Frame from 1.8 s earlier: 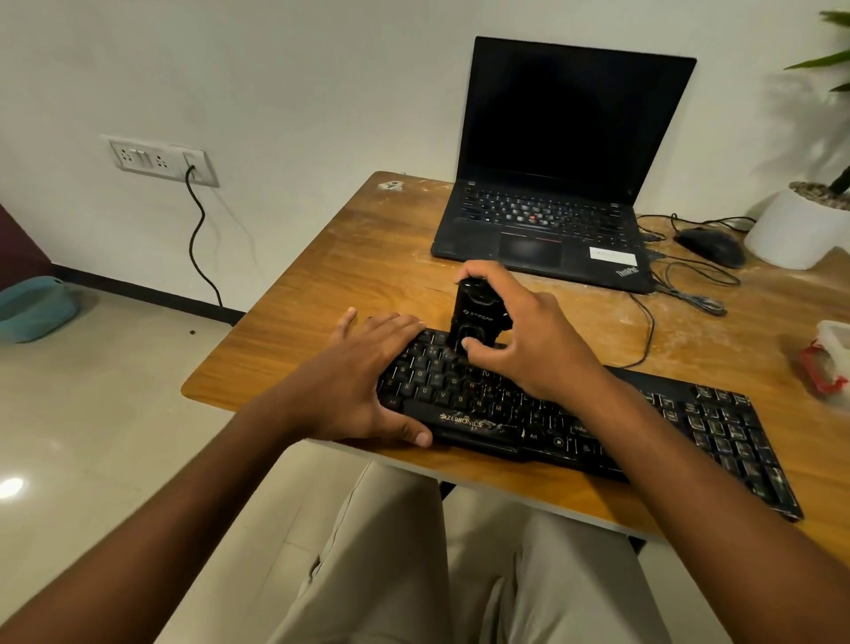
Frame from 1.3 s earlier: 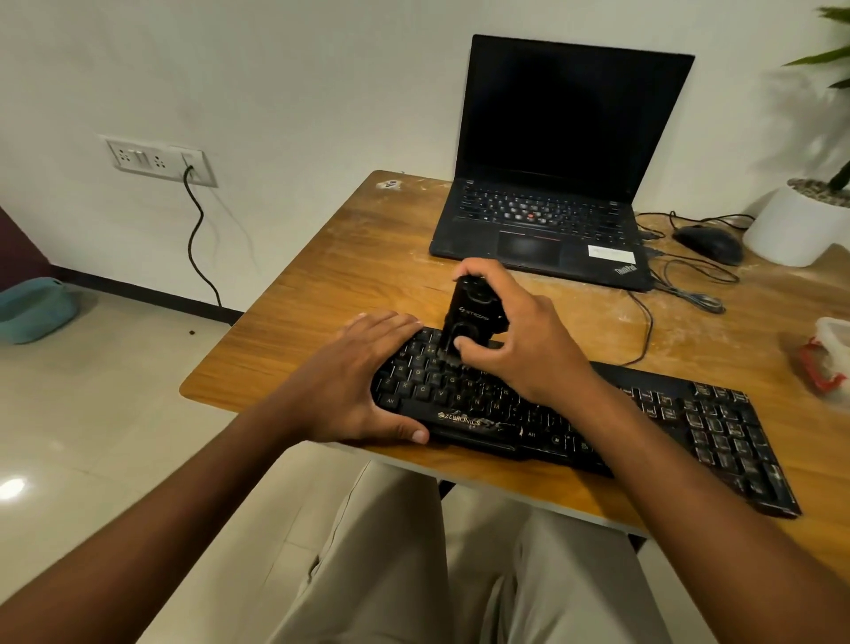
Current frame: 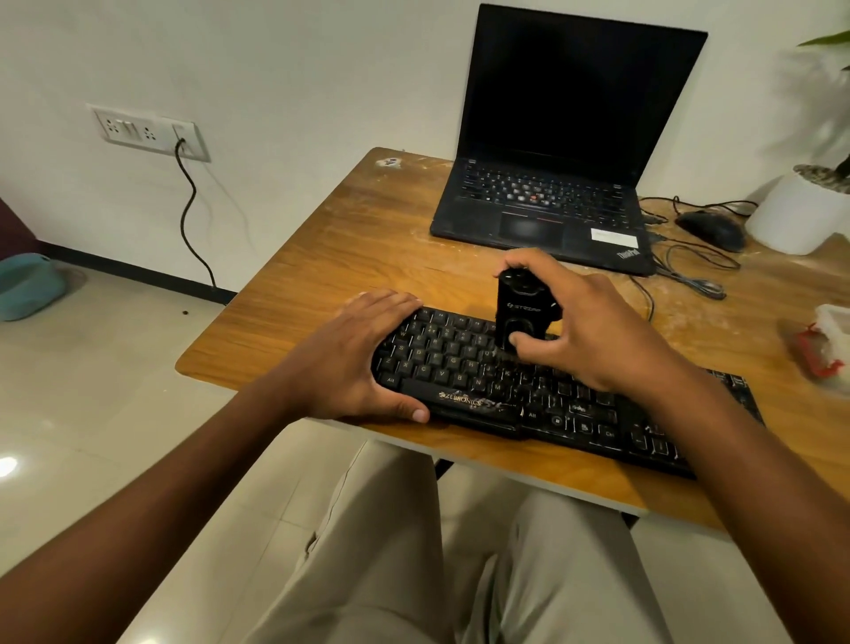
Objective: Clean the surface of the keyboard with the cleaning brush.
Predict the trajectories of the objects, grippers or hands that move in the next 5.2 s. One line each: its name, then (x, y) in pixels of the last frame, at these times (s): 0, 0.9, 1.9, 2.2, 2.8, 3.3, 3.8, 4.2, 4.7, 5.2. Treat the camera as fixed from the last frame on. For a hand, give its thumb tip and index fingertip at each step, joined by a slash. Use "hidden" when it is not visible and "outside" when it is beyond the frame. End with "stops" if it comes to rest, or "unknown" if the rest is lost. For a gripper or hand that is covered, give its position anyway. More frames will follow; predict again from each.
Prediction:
black cleaning brush: (523, 312) (512, 314) (495, 313) (498, 299) (468, 302) (479, 308) (494, 307) (527, 323) stops
right hand: (510, 339)/(496, 270) (500, 345)/(486, 273) (480, 342)/(472, 273) (483, 327)/(478, 253) (453, 330)/(450, 260) (464, 335)/(459, 264) (476, 337)/(475, 266) (512, 353)/(494, 283) (512, 354)/(492, 283) (513, 360)/(495, 290)

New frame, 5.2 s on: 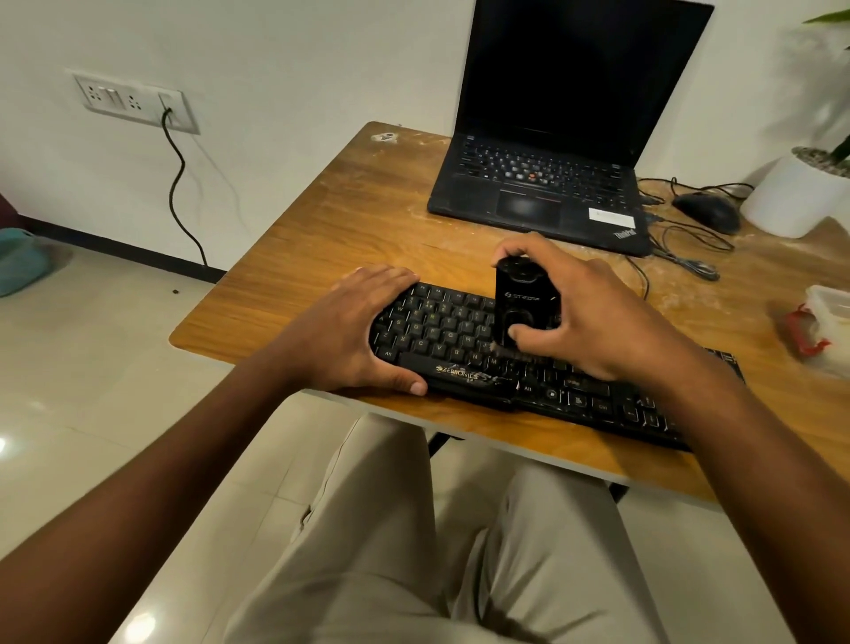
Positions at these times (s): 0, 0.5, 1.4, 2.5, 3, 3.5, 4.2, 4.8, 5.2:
black cleaning brush: (525, 301) (516, 313) (495, 312) (523, 316) (522, 314) (468, 325) (512, 328) (507, 320) (490, 330)
right hand: (511, 334)/(494, 263) (500, 346)/(486, 271) (481, 342)/(470, 267) (509, 349)/(492, 278) (505, 348)/(491, 273) (448, 355)/(437, 281) (500, 361)/(474, 288) (496, 353)/(472, 280) (478, 363)/(456, 288)

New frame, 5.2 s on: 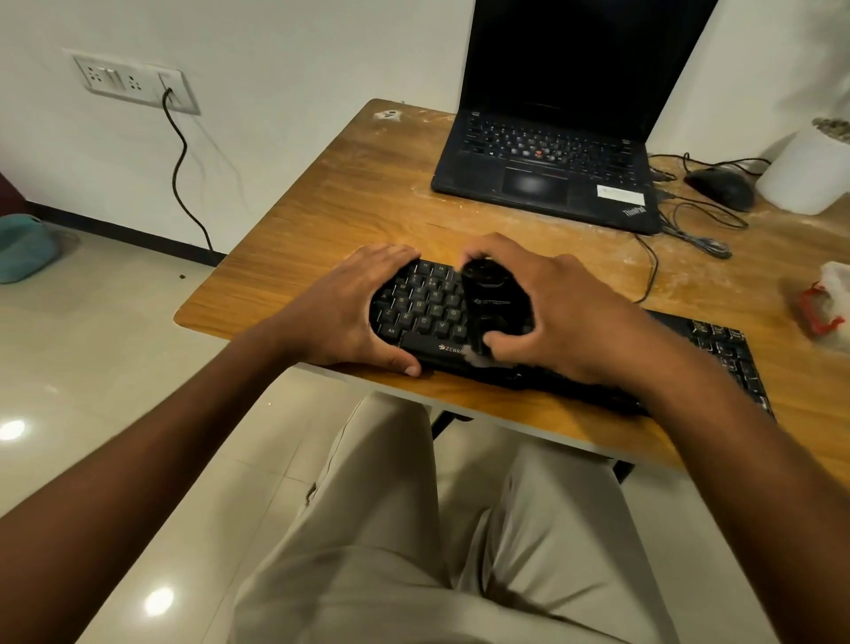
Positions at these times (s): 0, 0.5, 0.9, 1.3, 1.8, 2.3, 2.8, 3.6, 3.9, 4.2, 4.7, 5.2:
black cleaning brush: (494, 307) (493, 321) (464, 338) (506, 330) (531, 300) (497, 261) (494, 250) (516, 285) (532, 254) (533, 270) (532, 276) (532, 285)
right hand: (481, 340)/(459, 264) (476, 348)/(459, 276) (454, 367)/(429, 300) (493, 360)/(465, 289) (507, 338)/(508, 257) (480, 290)/(483, 216) (476, 280)/(477, 204) (498, 315)/(491, 241) (512, 284)/(519, 206) (509, 300)/(516, 224) (509, 307)/(516, 231) (509, 317)/(512, 242)

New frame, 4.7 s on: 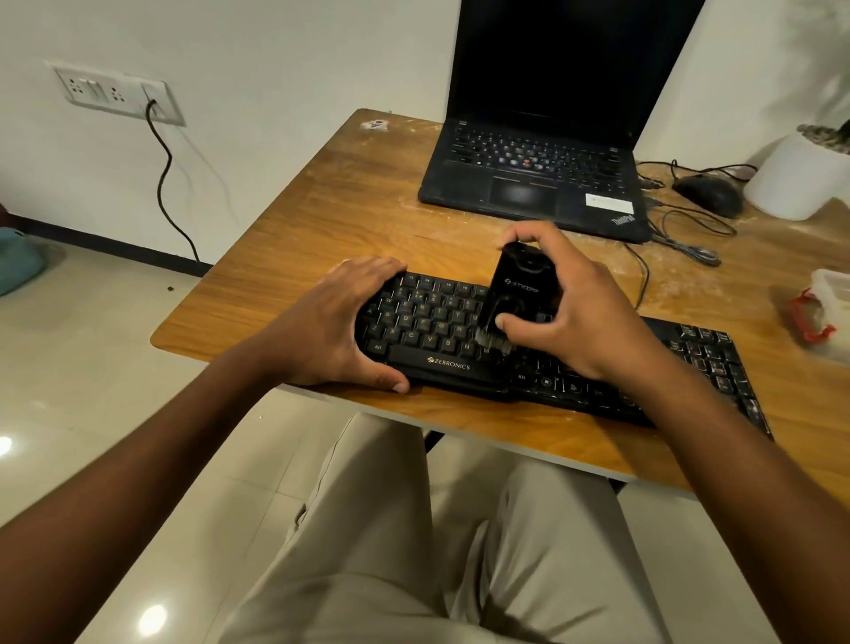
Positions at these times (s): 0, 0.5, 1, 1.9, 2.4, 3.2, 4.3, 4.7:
black cleaning brush: (519, 291) (519, 301) (510, 290) (500, 253) (511, 231) (490, 241) (547, 250) (582, 241)
right hand: (496, 322)/(501, 246) (497, 334)/(497, 257) (489, 323)/(488, 247) (481, 285)/(484, 207) (490, 259)/(498, 183) (473, 267)/(475, 197) (531, 278)/(535, 205) (563, 274)/(561, 194)

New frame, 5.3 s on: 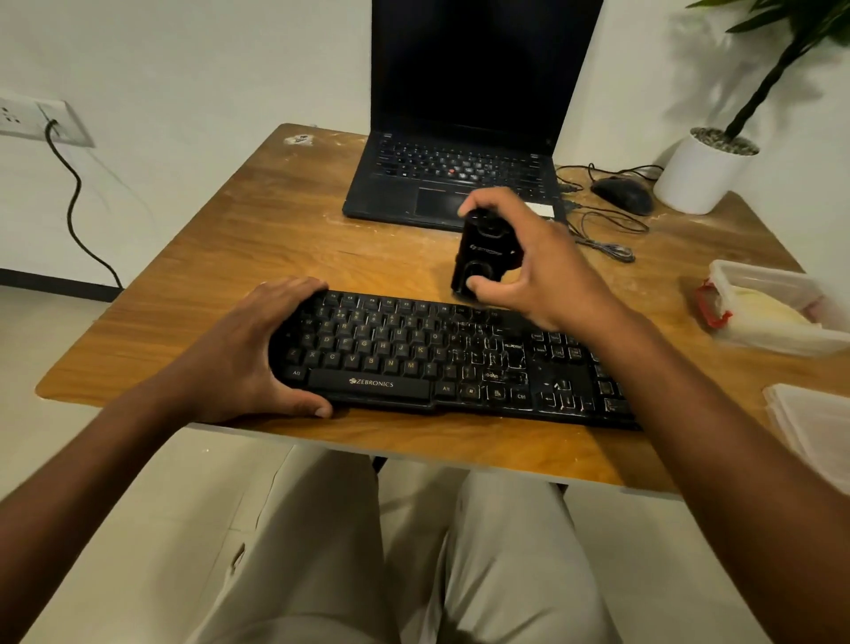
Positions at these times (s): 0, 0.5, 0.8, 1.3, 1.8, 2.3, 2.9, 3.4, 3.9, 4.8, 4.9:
black cleaning brush: (486, 254) (494, 261) (478, 253) (476, 253) (494, 254) (496, 284) (507, 285) (513, 288) (468, 290) (511, 274) (481, 281)
right hand: (472, 286)/(465, 209) (479, 295)/(474, 218) (464, 280)/(461, 211) (461, 281)/(458, 210) (477, 287)/(474, 215) (484, 317)/(474, 240) (498, 319)/(476, 245) (505, 319)/(488, 244) (456, 321)/(447, 244) (499, 311)/(487, 230) (468, 318)/(461, 241)

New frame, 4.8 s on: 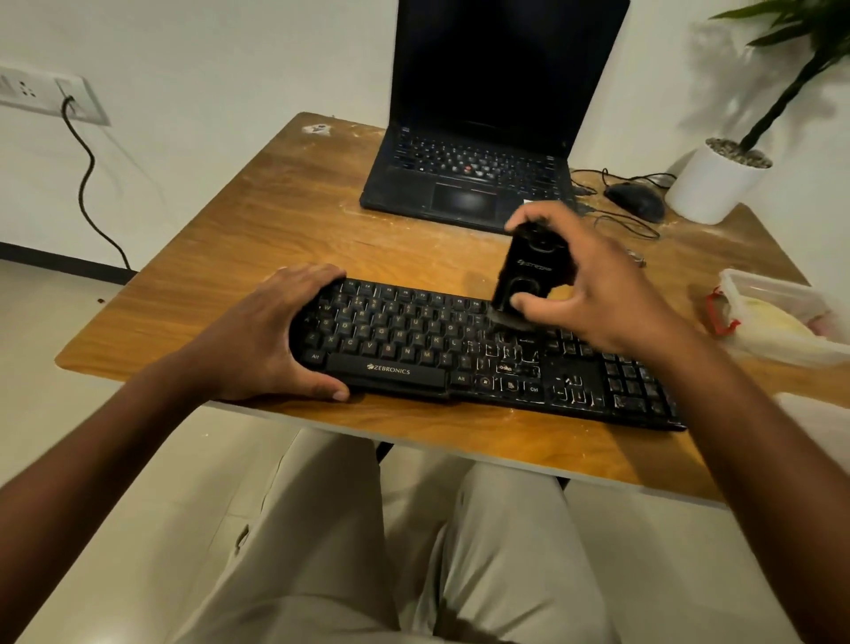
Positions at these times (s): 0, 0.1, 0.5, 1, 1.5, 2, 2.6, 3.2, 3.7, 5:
black cleaning brush: (531, 271) (501, 276) (549, 285) (537, 294) (518, 303) (502, 307) (544, 311) (563, 312) (545, 315) (492, 301)
right hand: (516, 307)/(510, 226) (485, 312)/(485, 235) (534, 319)/(528, 241) (529, 328)/(507, 253) (507, 337)/(492, 258) (489, 340)/(477, 264) (531, 345)/(514, 268) (548, 346)/(531, 269) (528, 349)/(514, 273) (476, 332)/(471, 249)

